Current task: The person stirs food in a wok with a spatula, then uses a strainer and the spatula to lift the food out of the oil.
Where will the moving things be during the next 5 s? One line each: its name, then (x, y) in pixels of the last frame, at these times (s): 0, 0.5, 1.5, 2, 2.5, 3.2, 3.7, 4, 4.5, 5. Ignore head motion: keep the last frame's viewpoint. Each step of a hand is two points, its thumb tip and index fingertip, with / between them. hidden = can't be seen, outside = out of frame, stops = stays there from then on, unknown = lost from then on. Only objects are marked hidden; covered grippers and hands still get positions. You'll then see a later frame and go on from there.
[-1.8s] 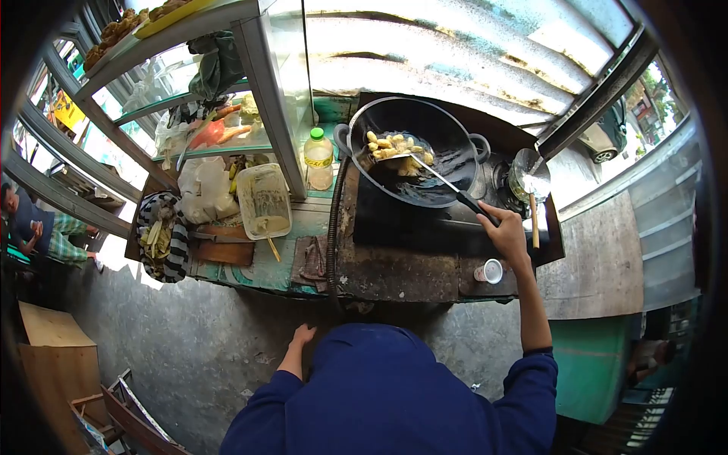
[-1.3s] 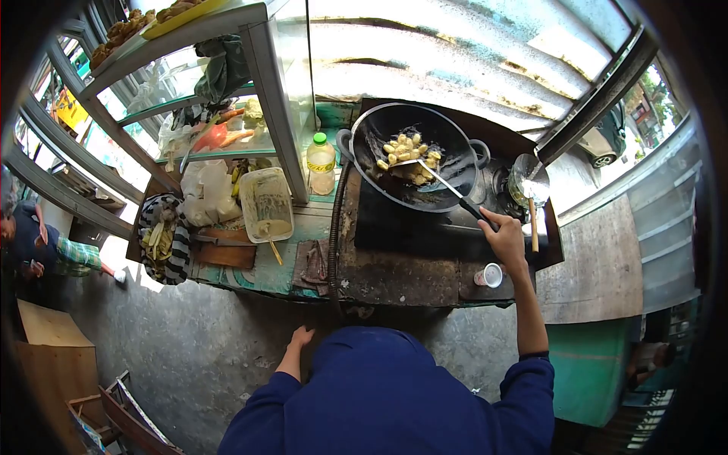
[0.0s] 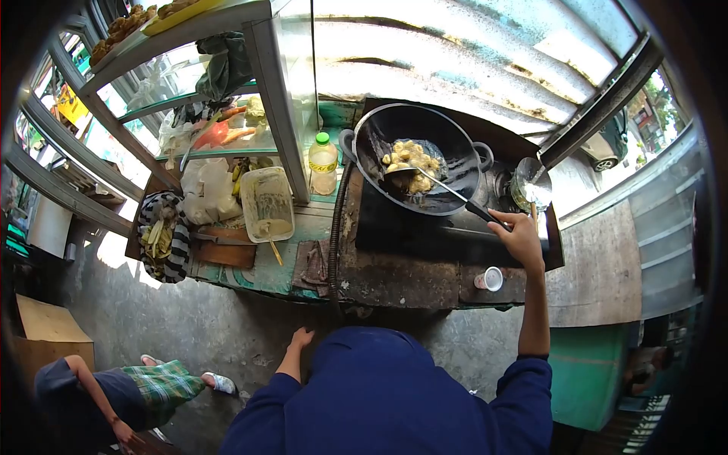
metal spatula with black handle: (444, 187) (472, 185) (446, 183) (446, 175) (471, 185) (449, 163) (468, 190) (452, 174) (465, 171) (445, 186)
right hand: (494, 225)/(495, 210) (516, 224)/(518, 209) (493, 219)/(494, 203) (487, 214)/(491, 200) (512, 224)/(515, 209) (483, 198)/(487, 187) (516, 223)/(515, 208) (491, 212)/(493, 198) (503, 209)/(505, 195) (494, 224)/(495, 210)

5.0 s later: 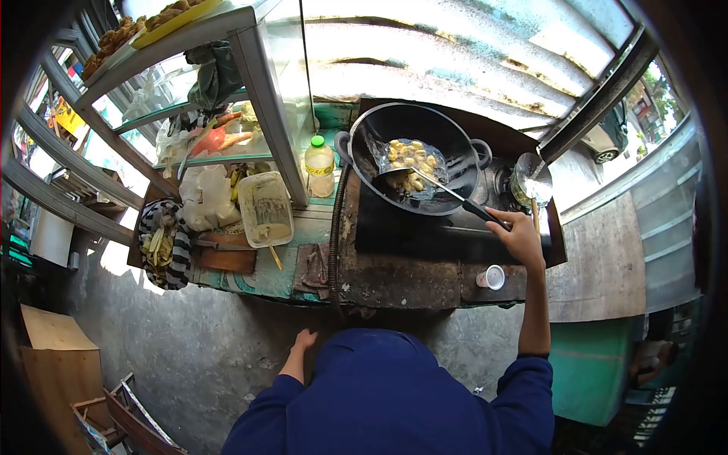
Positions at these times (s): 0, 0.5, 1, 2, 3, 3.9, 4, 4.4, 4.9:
metal spatula with black handle: (441, 187) (483, 201) (449, 174) (468, 161) (481, 200) (464, 189) (458, 192) (478, 173) (445, 200)
batch of golden fried food pieces: (412, 163) (412, 162) (402, 151) (407, 160) (414, 163) (412, 161) stops
right hand: (492, 224)/(493, 209) (535, 242)/(537, 228) (483, 216)/(490, 201) (500, 198)/(496, 205) (534, 251)/(539, 237) (501, 241)/(504, 234) (501, 243)/(502, 237) (509, 226)/(507, 223) (486, 226)/(481, 232)

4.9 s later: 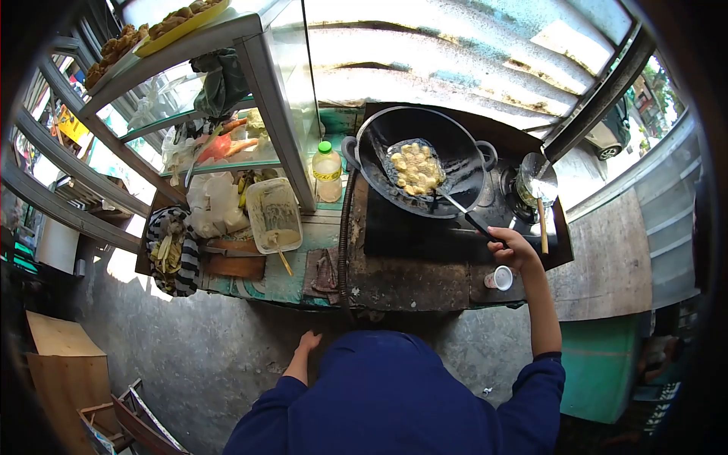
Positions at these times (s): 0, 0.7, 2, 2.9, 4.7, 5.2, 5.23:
metal spatula with black handle: (453, 202) (469, 181) (486, 173) (477, 163) (446, 175) (464, 167) (464, 165)
right hand: (494, 228)/(489, 234) (502, 233)/(498, 229) (507, 224)/(506, 221) (502, 216)/(500, 210) (491, 226)/(485, 215) (499, 219)/(498, 204) (500, 217)/(500, 202)

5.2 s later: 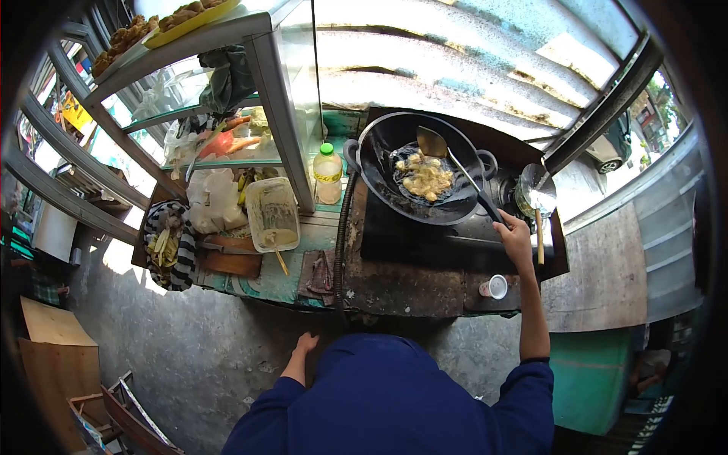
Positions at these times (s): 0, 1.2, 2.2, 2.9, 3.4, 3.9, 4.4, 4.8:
metal spatula with black handle: (464, 173) (449, 194) (470, 178) (434, 185) (434, 191) (429, 189) (403, 182) (393, 180)
round metal strainer with wooden handle: (537, 204) (537, 204) (537, 204) (537, 204) (537, 204) (544, 172) (484, 155) (435, 179)
batch of golden fried food pieces: (423, 176) (427, 185) (424, 172) (424, 177) (424, 177) (424, 177) (424, 177) (402, 166)
right hand: (497, 226)/(498, 211) (499, 246)/(499, 224) (506, 231)/(511, 216) (455, 250)/(468, 229) (546, 249)/(560, 245) (573, 217)/(575, 212) (525, 171)/(525, 167) (481, 198)/(480, 193)

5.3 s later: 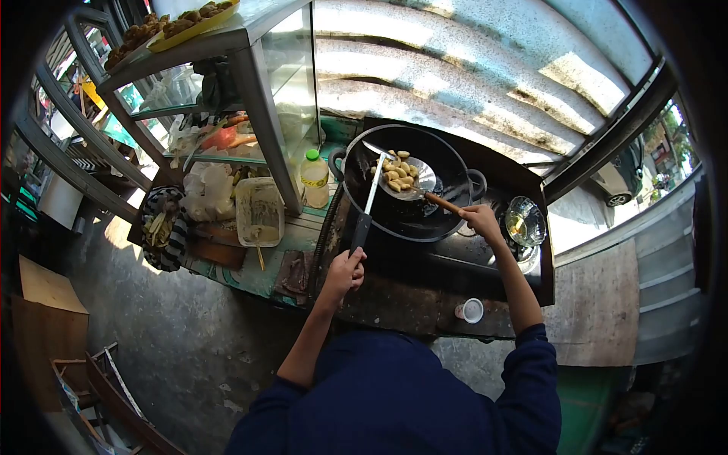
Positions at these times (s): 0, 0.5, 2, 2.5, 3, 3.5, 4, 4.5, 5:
metal spatula with black handle: (374, 187) (375, 183) (373, 185) (372, 184) (373, 188) (378, 191) (376, 195) (378, 202) (374, 205)
round metal strainer with wooden handle: (422, 192) (423, 183) (469, 178) (431, 194) (452, 185) (449, 192) (442, 196) (442, 196) (436, 191)
batch of golden fried food pieces: (396, 172) (399, 168) (402, 196) (388, 196) (401, 192) (407, 192) stops
left hand: (360, 248)/(365, 259) (362, 243)/(366, 254) (355, 253)/(360, 264) (353, 253)/(358, 263) (356, 257)/(361, 268) (360, 258)/(365, 268) (360, 261)/(365, 272) (360, 267)/(365, 278) (353, 272)/(360, 281)
right hand: (462, 213)/(461, 211) (459, 209)/(460, 207) (500, 214)/(501, 203) (473, 223)/(475, 215) (485, 223)/(488, 213) (479, 231)/(484, 219) (390, 271)/(403, 277) (410, 264)/(410, 273) (460, 222)/(463, 228)

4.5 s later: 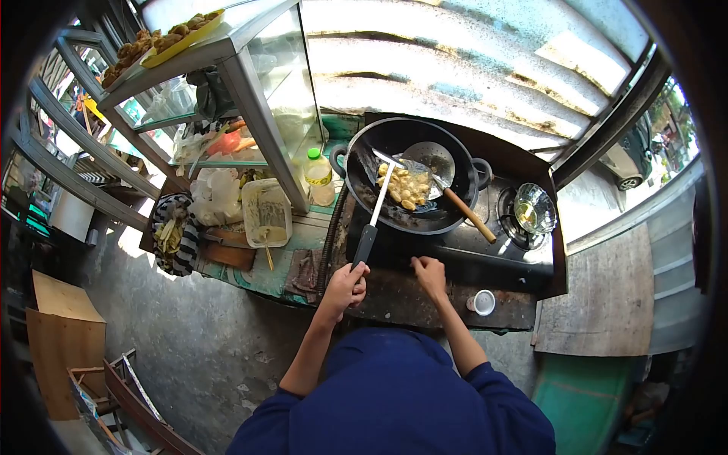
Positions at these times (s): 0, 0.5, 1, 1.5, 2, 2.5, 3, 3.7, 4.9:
metal spatula with black handle: (381, 197) (375, 199) (381, 195) (377, 193) (373, 192) (369, 190) (357, 184) hidden (376, 185)
round metal strainer with wooden handle: (440, 185) (437, 182) (472, 160) (422, 190) (433, 162) (465, 176) (418, 186) (416, 181) (446, 198)
batch of golden fried food pieces: (405, 185) (405, 185) (405, 185) (388, 179) (389, 182) (396, 181) (382, 165) (394, 156) (411, 187)
right hand: (417, 257)/(418, 266) (465, 212)/(469, 219) (505, 194)/(512, 197) (466, 210)/(470, 219) (486, 189)/(490, 194) (485, 174)/(511, 176) (467, 201)/(469, 209) (459, 197)/(459, 205) (496, 196)/(503, 206)

